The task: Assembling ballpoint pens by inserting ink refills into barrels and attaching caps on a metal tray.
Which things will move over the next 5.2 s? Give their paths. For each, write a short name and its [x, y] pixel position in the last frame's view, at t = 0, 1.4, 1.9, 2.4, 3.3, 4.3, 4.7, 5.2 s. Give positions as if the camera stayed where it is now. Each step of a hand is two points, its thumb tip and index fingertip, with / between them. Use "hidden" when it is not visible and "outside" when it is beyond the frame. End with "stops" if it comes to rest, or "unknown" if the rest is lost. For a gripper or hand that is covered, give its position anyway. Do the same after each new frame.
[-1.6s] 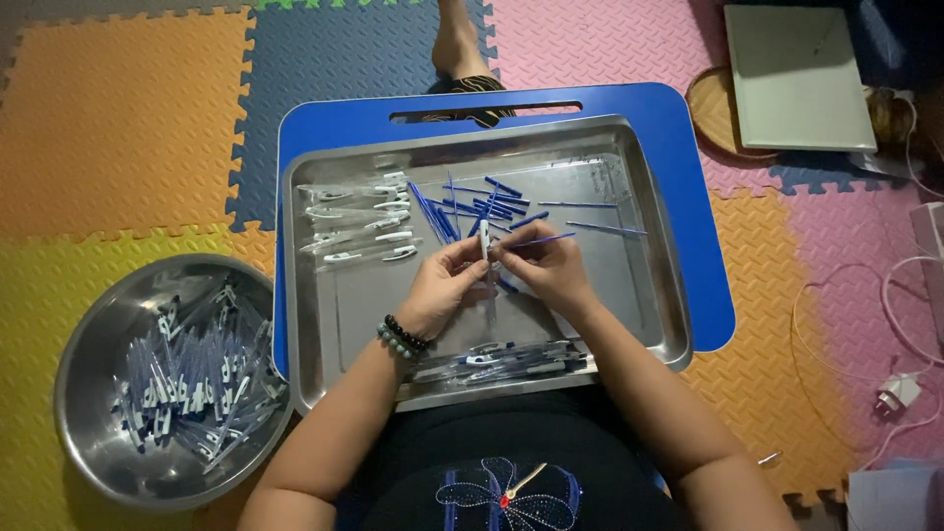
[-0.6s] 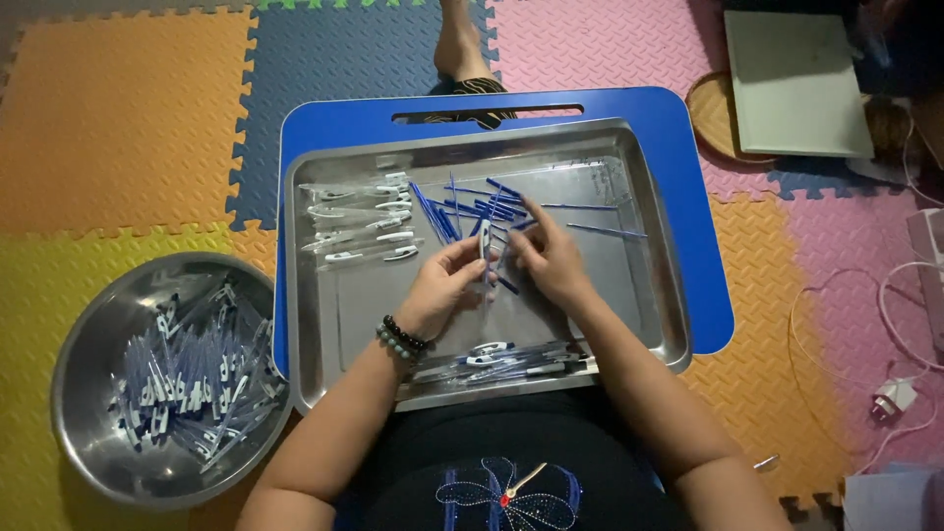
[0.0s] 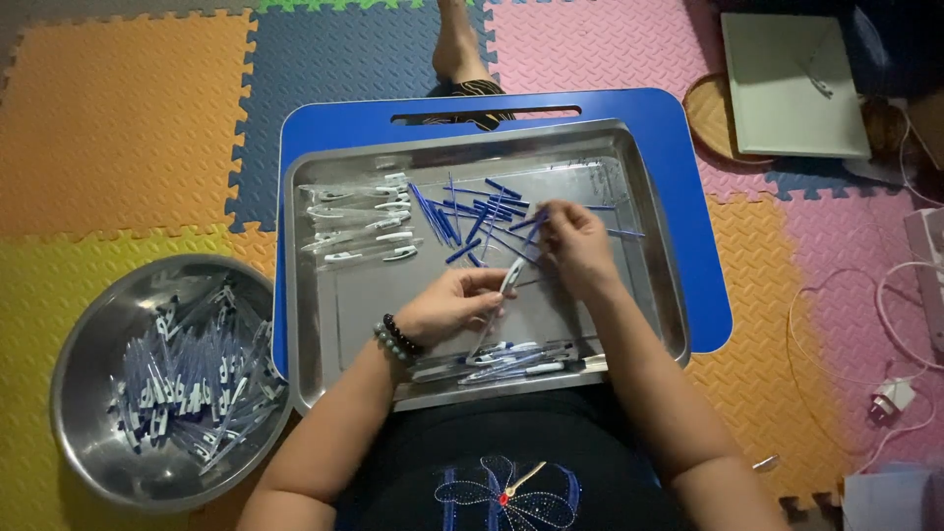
clear pen barrel with white clip: [497, 302] [475, 297] [464, 267] [372, 218] hidden hidden hidden hidden
thin blue ink refill: [534, 233] hidden [562, 209] [650, 188] [623, 190] [552, 217] [556, 230] [542, 242]
left hand: [499, 300]/[510, 276] [487, 267]/[496, 256] [466, 239]/[471, 227] [369, 219]/[345, 207] [533, 359]/[523, 351] [471, 253]/[478, 236] [488, 278]/[493, 251] [442, 228]/[447, 230]
right hand: [550, 206]/[540, 211] [522, 232]/[513, 233] [563, 202]/[564, 207] [647, 175]/[650, 184] [617, 183]/[613, 191] [512, 244]/[515, 235] [509, 245]/[512, 240] [503, 255]/[508, 250]

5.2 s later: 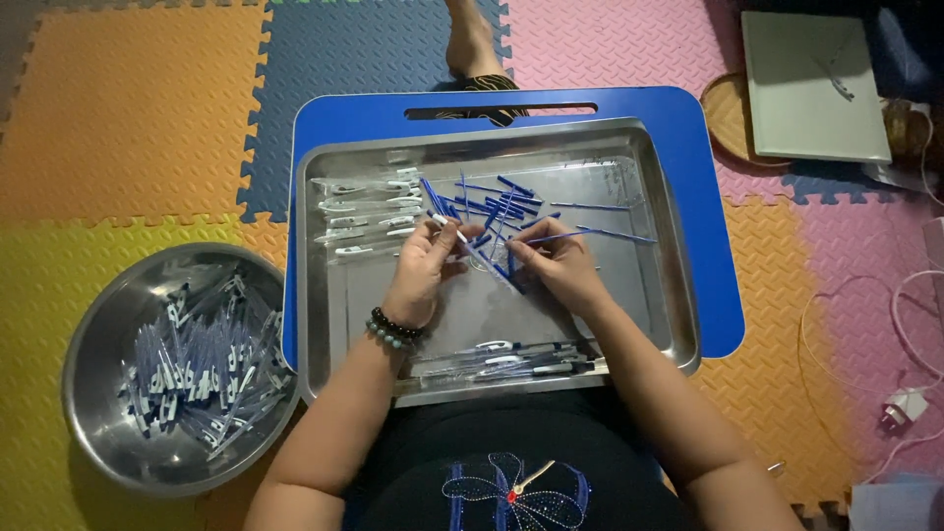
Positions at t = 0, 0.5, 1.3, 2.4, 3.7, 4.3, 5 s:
clear pen barrel with white clip: [472, 251] [494, 273] [495, 270] [491, 266] [494, 321] [480, 297] [369, 210]
thin blue ink refill: [550, 237] [543, 240] [548, 239] [533, 264] [550, 233] [526, 217] [648, 183]
blue pen plunger: hidden hidden hidden [486, 220] [574, 204] hidden hidden
left hand: [450, 222]/[455, 224] [498, 256]/[492, 228] [504, 271]/[494, 228] [497, 269]/[485, 231] [496, 315]/[517, 263] [492, 279]/[504, 251] [368, 209]/[355, 203]
right hand: [510, 250]/[515, 245] [504, 262]/[509, 250] [505, 257]/[511, 245] [494, 261]/[496, 256] [596, 189]/[584, 191] [529, 232]/[523, 240] [637, 180]/[635, 189]

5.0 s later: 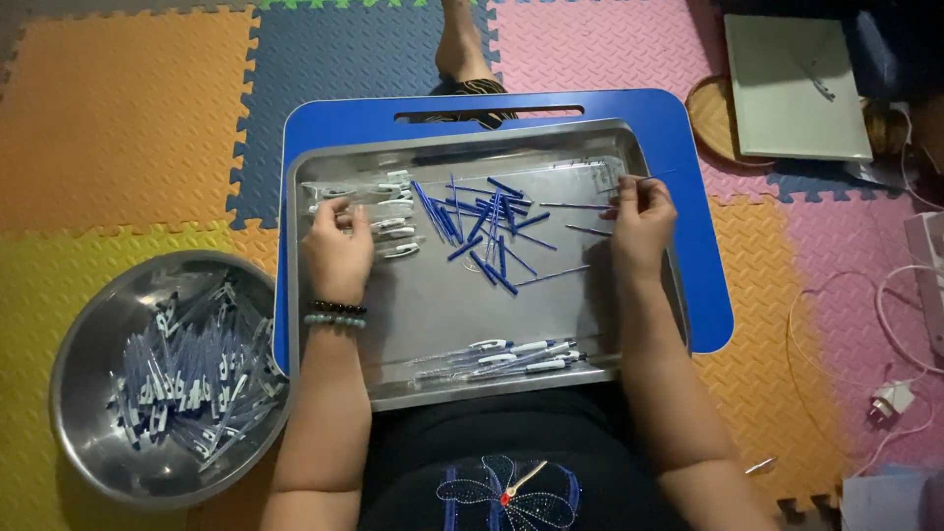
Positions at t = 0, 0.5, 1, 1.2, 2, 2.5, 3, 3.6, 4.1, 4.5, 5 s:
clear pen barrel with white clip: hidden hidden hidden [470, 349] [467, 258] [480, 266] [482, 268] [488, 281] [494, 314] [484, 302] [473, 304]
thin blue ink refill: [637, 180] [637, 174] [608, 181] [605, 186] [538, 236] [528, 246] [523, 254] [510, 225] [532, 250] [506, 223] [509, 246]
left hand: [360, 211]/[348, 204] [489, 323]/[492, 316] [484, 340]/[493, 327] [477, 343]/[483, 335] [472, 268]/[458, 219] [480, 278]/[471, 229] [487, 278]/[471, 228] [492, 281]/[487, 248] [502, 313]/[511, 275] [488, 284]/[494, 245] [485, 277]/[494, 261]
right hand: [627, 177]/[625, 186] [621, 175]/[621, 174] [584, 187]/[581, 188] [565, 194]/[572, 191] [501, 253]/[504, 243] [491, 268]/[494, 255] [488, 269]/[493, 258] [520, 216]/[514, 211] [554, 201]/[547, 202] [515, 233]/[501, 245] [518, 233]/[505, 237]

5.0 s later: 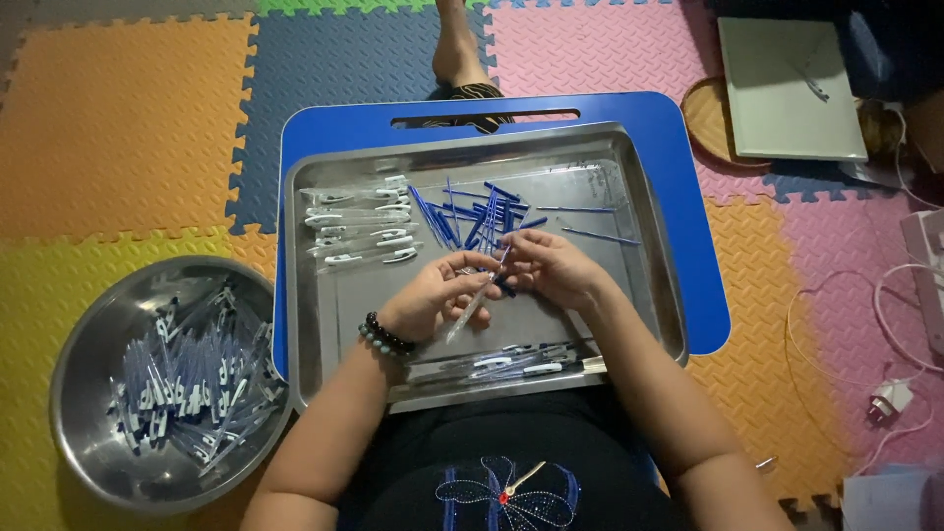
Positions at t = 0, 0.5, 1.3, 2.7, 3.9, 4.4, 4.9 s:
clear pen barrel with white clip: [472, 305] [467, 278] [363, 216] hidden hidden hidden hidden
clear pen barrel with white clip: hidden hidden hidden [475, 263] [486, 268] [488, 275] [499, 299]
thin blue ink refill: [507, 248] [560, 226] [651, 187] [526, 240] [517, 274] [507, 246] hidden
left hand: [484, 278]/[493, 262] [479, 262]/[484, 269] [365, 212]/[338, 203] [481, 272]/[474, 233] [494, 278]/[477, 238] [494, 282]/[488, 249] [501, 306]/[507, 274]
right hand: [517, 235]/[503, 238] [508, 252]/[500, 253] [626, 179]/[633, 186] [511, 248]/[513, 246] [486, 267]/[490, 264] [514, 238]/[522, 210] [531, 226]/[522, 229]

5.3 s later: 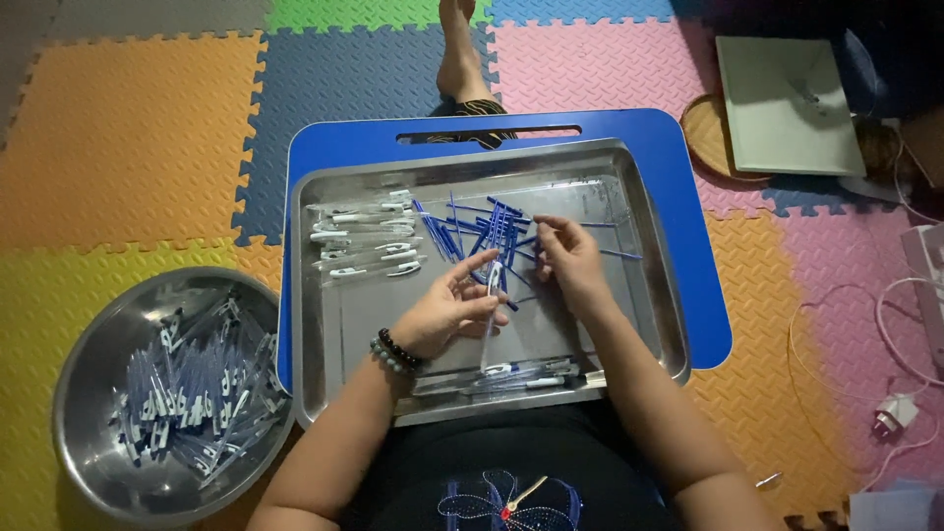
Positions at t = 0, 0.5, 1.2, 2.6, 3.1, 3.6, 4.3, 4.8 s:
clear pen barrel with white clip: [490, 310] [474, 305] [460, 303] [363, 228] hidden hidden hidden hidden
blue pen plunger: hidden hidden [534, 241] [554, 250] stops
left hand: [494, 303]/[491, 251] [485, 275]/[491, 266] [476, 274]/[483, 273] [365, 228]/[327, 197] [458, 289]/[471, 275] [501, 353]/[505, 357] [471, 336]/[473, 339] [464, 357]/[470, 334]
right hand: [541, 227]/[535, 222] [515, 247]/[510, 239] [522, 243]/[499, 245] [636, 156]/[631, 157] [571, 233]/[571, 228] [581, 218]/[587, 214] [559, 200]/[542, 230] [555, 208]/[551, 217]

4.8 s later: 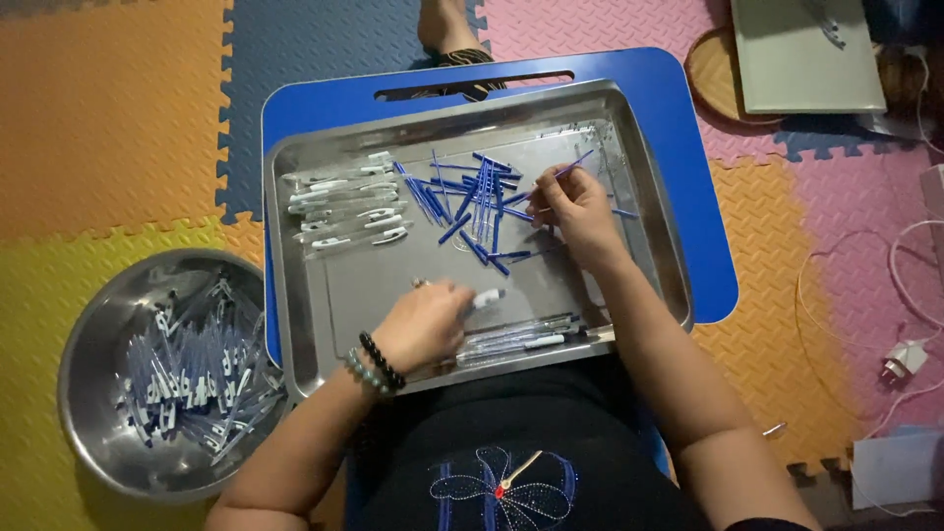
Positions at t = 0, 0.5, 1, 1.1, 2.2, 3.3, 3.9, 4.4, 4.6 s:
clear pen barrel with white clip: [463, 307] [476, 244] [473, 245] [473, 243] [489, 268] [487, 277] [489, 282] [482, 298] [473, 292]
thin blue ink refill: [563, 171] [525, 198] [515, 221] [515, 221] [541, 202] [546, 204] [547, 203] [584, 188] [582, 190]
left hand: [456, 332]/[461, 308] [486, 251]/[471, 216] [485, 255]/[467, 220] [486, 253]/[468, 220] [499, 276]/[493, 238] [492, 286]/[493, 249] [496, 293]/[497, 257] [488, 304]/[499, 271] [479, 298]/[492, 239]
right hand: [543, 173]/[539, 183] [494, 224]/[499, 212] [483, 243]/[487, 227] [484, 245]/[487, 226] [498, 221]/[499, 225] [497, 223]/[505, 233] [497, 226]/[511, 237] [536, 182]/[528, 188] [539, 186]/[531, 181]

